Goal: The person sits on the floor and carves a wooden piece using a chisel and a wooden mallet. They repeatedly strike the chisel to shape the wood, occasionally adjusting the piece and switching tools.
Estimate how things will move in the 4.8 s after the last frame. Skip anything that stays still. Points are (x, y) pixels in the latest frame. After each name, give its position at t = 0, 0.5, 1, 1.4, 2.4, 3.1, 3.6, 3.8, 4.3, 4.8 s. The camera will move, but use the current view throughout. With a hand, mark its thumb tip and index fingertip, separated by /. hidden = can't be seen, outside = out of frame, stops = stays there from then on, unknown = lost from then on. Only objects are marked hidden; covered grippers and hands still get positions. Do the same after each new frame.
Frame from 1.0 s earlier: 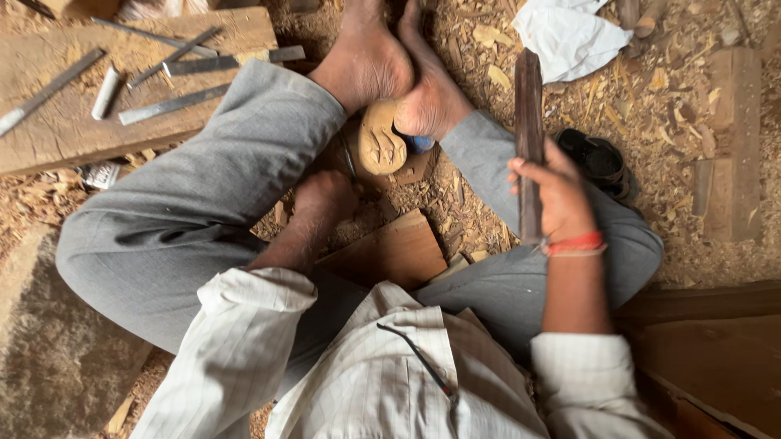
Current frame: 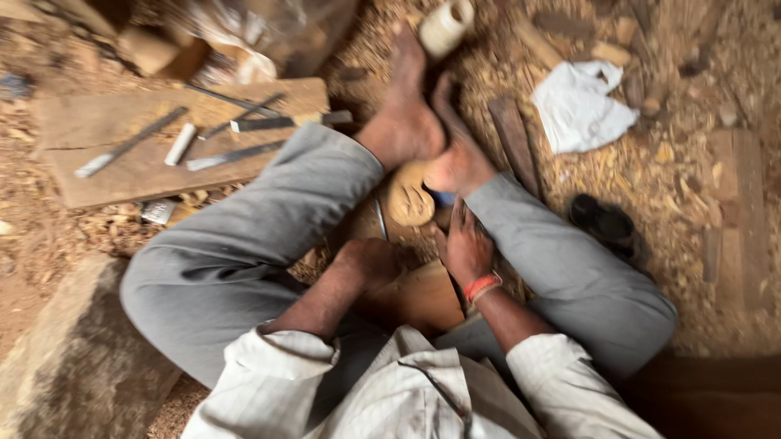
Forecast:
blue bottle cap: (445, 198) (445, 198) (445, 216) (484, 65) (461, 35) (468, 27) stops
long flat steel chisel: (132, 141) (132, 141) (132, 141) (132, 141) (132, 141) (183, 119) (220, 103) (213, 99) (185, 138) (185, 138)
left hand: (401, 269)/(390, 265) (396, 270)/(385, 267) (395, 270)/(387, 265) (418, 128)/(400, 84) (409, 290)/(403, 280) (428, 38)/(453, 55) (465, 94)/(434, 34) (447, 110)/(427, 73) (405, 242)/(397, 242) (253, 106)/(247, 108)
right hand: (434, 232)/(459, 197) (435, 232)/(452, 214) (431, 229)/(448, 210) (475, 83)/(492, 39) (466, 39)/outside (540, 206)/(543, 196) (534, 205)/(537, 194) (538, 204)/(541, 188) (534, 203)/(542, 192) (534, 209)/(540, 198)

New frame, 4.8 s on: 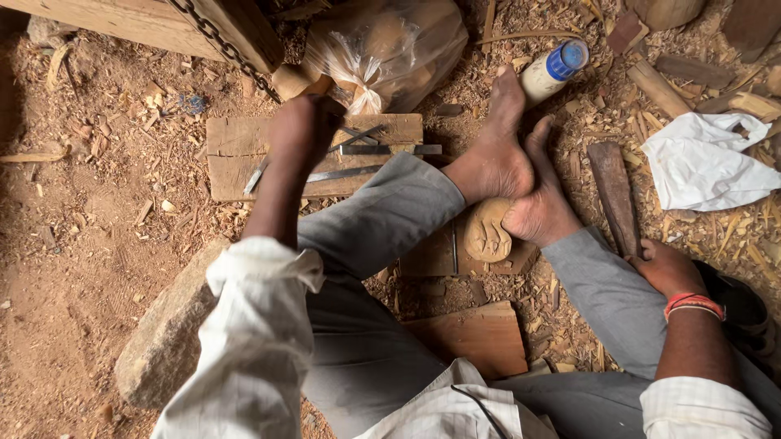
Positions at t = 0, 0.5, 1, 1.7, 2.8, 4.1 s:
dark wooden mallet: (615, 200) (618, 197) (624, 192) (704, 203) (597, 224) (648, 249)
thin dark chisel: (356, 133) (341, 108) (332, 72) (508, 185) hidden (532, 185)
left hand: (339, 119)/(334, 119) (427, 114)/(421, 93) (577, 113)/(531, 59) (528, 201)/(518, 195) (522, 204)/(519, 191) (527, 203)/(524, 190)
right hand: (625, 259)/(636, 247) (621, 256)/(637, 242) (625, 252)/(641, 241) (683, 234)/(679, 242) (609, 274)/(648, 240) (632, 285)/(681, 257)

